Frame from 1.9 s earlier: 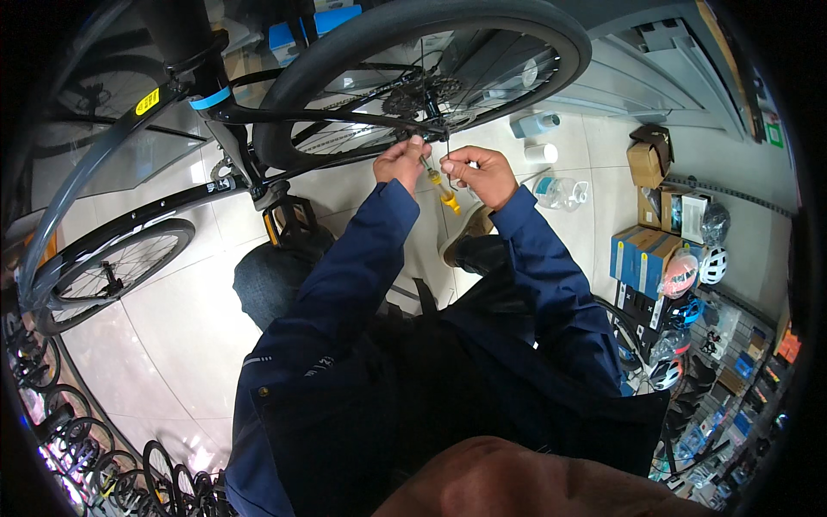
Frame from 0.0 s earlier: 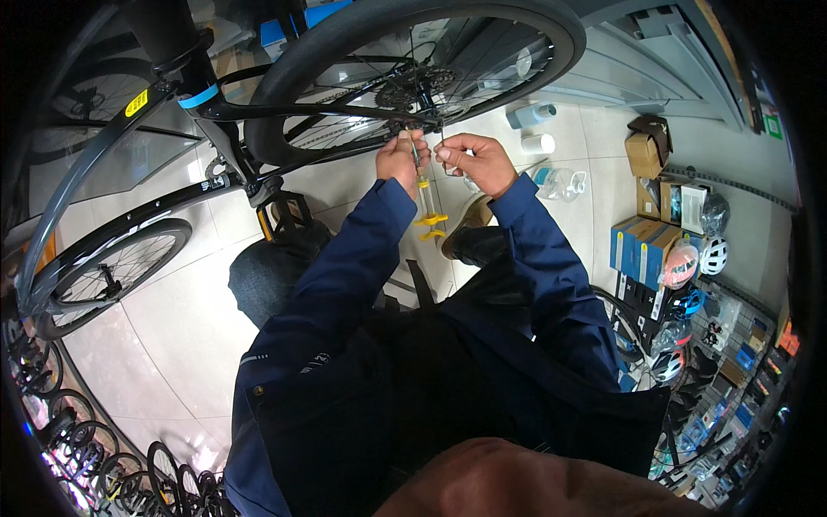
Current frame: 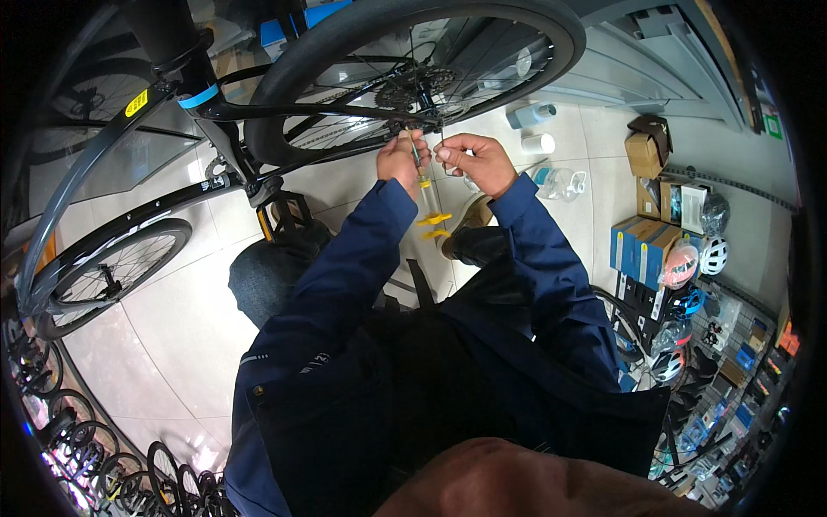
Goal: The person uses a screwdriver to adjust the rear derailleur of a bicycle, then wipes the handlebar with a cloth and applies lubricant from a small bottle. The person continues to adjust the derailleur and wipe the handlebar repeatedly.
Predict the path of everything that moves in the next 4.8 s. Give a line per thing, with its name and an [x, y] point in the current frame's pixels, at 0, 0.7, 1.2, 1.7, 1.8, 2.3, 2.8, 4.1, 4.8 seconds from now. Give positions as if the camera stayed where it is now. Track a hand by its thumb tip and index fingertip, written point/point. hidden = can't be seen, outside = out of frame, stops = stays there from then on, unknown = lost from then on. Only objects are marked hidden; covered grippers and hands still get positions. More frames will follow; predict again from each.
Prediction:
syringe with yellow plunger: [430, 206] [426, 205] [438, 192] [424, 211] [428, 210] [437, 196] [421, 204] [431, 200] [412, 186]
silver hex key: [442, 142] [440, 142] [438, 142] [436, 142] [436, 143] [435, 142] [417, 147] [422, 152] [422, 158]
white wiping cloth: [450, 168] [449, 168] [447, 168] [446, 168] [446, 168] [444, 169] [432, 171] hidden [432, 197]
left hand: [407, 131]/[418, 134] [410, 129]/[416, 135] [409, 129]/[417, 134] [408, 132]/[418, 135] [407, 131]/[416, 133] [404, 131]/[414, 134] [396, 141]/[403, 146] [414, 135]/[411, 140] [412, 132]/[411, 136]
right hand: [442, 153]/[437, 149] [440, 154]/[435, 151] [438, 154]/[433, 151] [436, 153]/[432, 151] [436, 154]/[432, 151] [435, 154]/[430, 152] [419, 157]/[418, 157] [414, 156]/[412, 158] [433, 161]/[425, 158]

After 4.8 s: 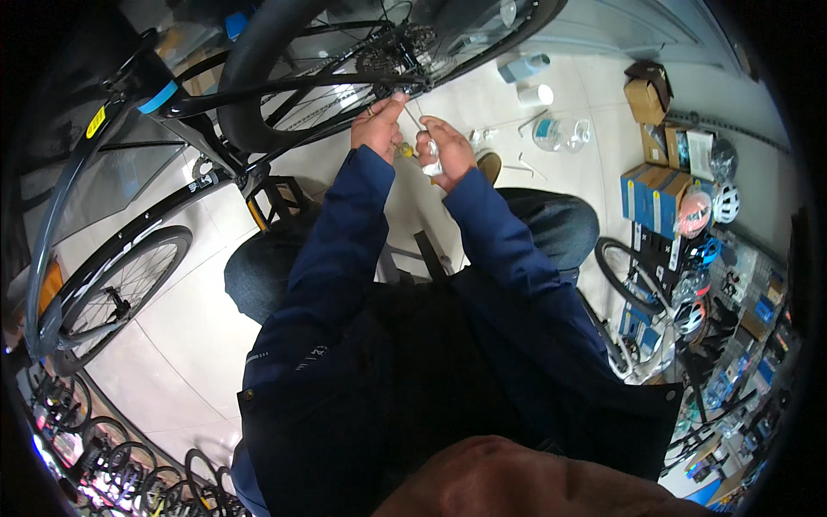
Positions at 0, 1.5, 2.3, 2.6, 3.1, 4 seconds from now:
syringe with yellow plunger: [408, 151] [415, 155] [416, 161] [418, 165] [427, 167] [440, 160]
silver hex key: [415, 120] [418, 117] [419, 119] [418, 100] [407, 105] hidden
right hand: [426, 122]/[418, 121] [417, 123]/[417, 137] [415, 127]/[408, 130] [427, 96]/[427, 95] [413, 82]/[418, 85] [437, 59]/[423, 73]

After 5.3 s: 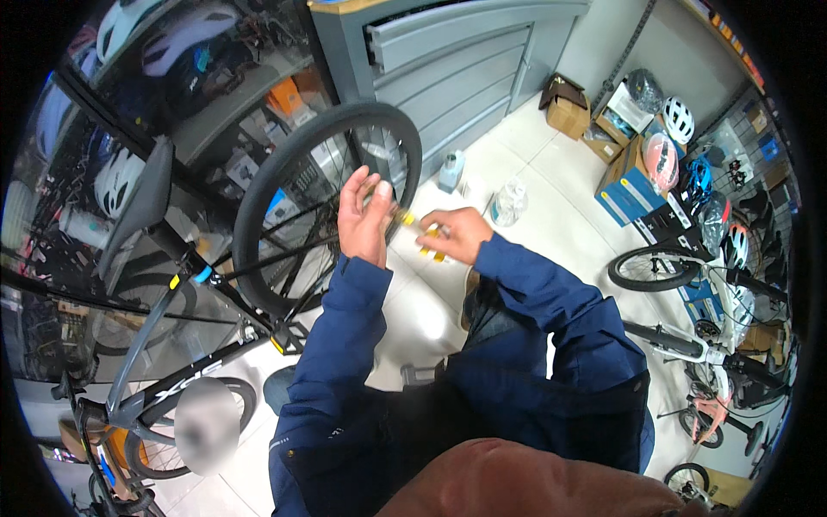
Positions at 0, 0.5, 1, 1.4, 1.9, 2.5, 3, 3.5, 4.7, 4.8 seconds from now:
syringe with yellow plunger: [421, 233] outside [479, 164] [479, 164] [479, 164] [479, 170] [565, 25] hidden hidden hidden
left hand: [374, 191]/[367, 175] [369, 299]/[376, 299] [374, 317]/[377, 317] [365, 328]/[371, 330] [378, 346]/[381, 350] [386, 370]/[387, 375] [388, 358]/[391, 365] [396, 353]/[399, 358] [350, 272]/[353, 274] [347, 269]/[351, 271]
right hand: [423, 238]/[427, 225] outside [545, 38]/[543, 46] [558, 151]/[556, 162] [498, 169]/[502, 171] [476, 180]/[482, 184] [558, 43]/[566, 44] outside [360, 271]/[360, 263] [351, 269]/[348, 257]

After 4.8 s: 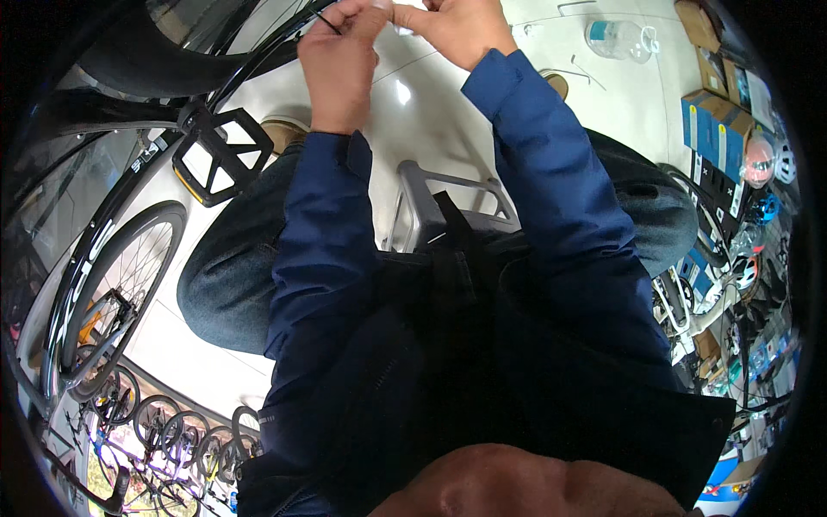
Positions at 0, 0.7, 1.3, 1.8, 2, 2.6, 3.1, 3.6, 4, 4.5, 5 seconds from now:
white wiping cloth: [403, 26] outside outside outside outside outside outside [361, 9] [362, 78] [390, 193] outside
small black hex key: [327, 23] outside outside [301, 7] [300, 23] [322, 30] [320, 33] [304, 65] [310, 121] hidden hidden
left hand: [379, 2]/[384, 7] outside outside outside outside [370, 4]/[357, 5] outside [338, 32]/[336, 36] [364, 95]/[345, 85] [336, 237]/[311, 166] [96, 448]/[110, 456]
right hand: [388, 3]/outside outside outside outside outside outside outside outside [360, 78]/[339, 68] [373, 216]/[369, 205] outside

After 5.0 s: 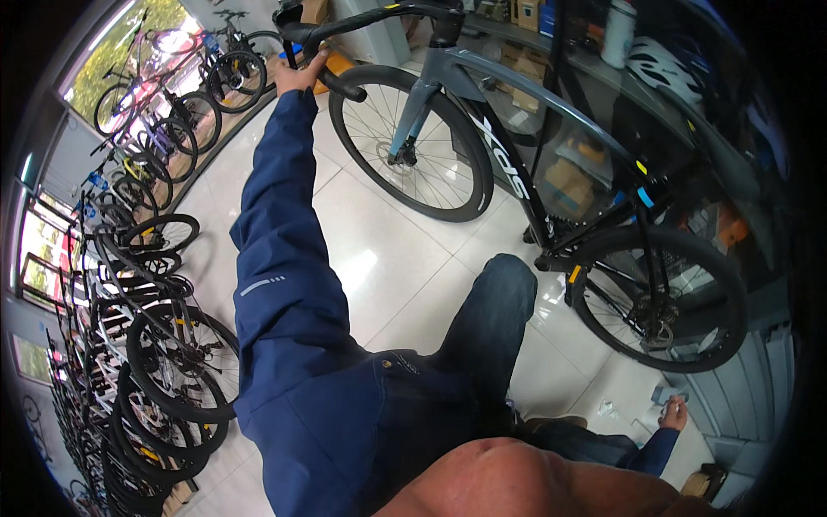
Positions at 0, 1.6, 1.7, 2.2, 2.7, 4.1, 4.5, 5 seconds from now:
white wiping cloth: [675, 408] [658, 411] [657, 411] [659, 411] [659, 412] [653, 413] stops
left hand: [323, 54]/[286, 60] [321, 55]/[301, 65] [320, 56]/[298, 64] [323, 53]/[298, 66] [326, 60]/[298, 72] [295, 49]/[272, 63] stops
right hand: [670, 399]/[671, 399] [655, 400]/[656, 401] [655, 400]/[656, 401] [657, 399]/[657, 401] [657, 401]/[658, 403] [648, 401]/[647, 400] stops

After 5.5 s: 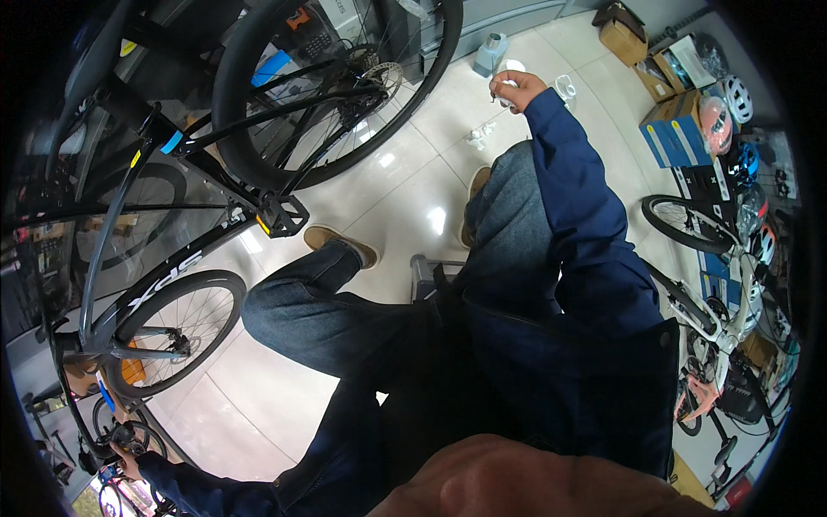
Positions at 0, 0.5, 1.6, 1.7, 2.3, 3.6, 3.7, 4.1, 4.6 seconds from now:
silver hex key: [495, 90] hidden [111, 478] [107, 485] [90, 471] [101, 445] stops
white wiping cloth: [508, 93] [463, 65] [101, 472] [98, 480] [75, 459] [100, 441] stops
left hand: [108, 438]/[123, 454] [138, 489]/[137, 496] [130, 502]/[125, 489] [125, 505]/[119, 491] [106, 485]/[104, 479] [100, 448]/[94, 443] stops
right hand: [488, 84]/[490, 86] [445, 50]/[437, 44] [87, 462]/[100, 462] [89, 474]/[103, 475] [83, 473]/[85, 466] [106, 452]/[107, 445] stops

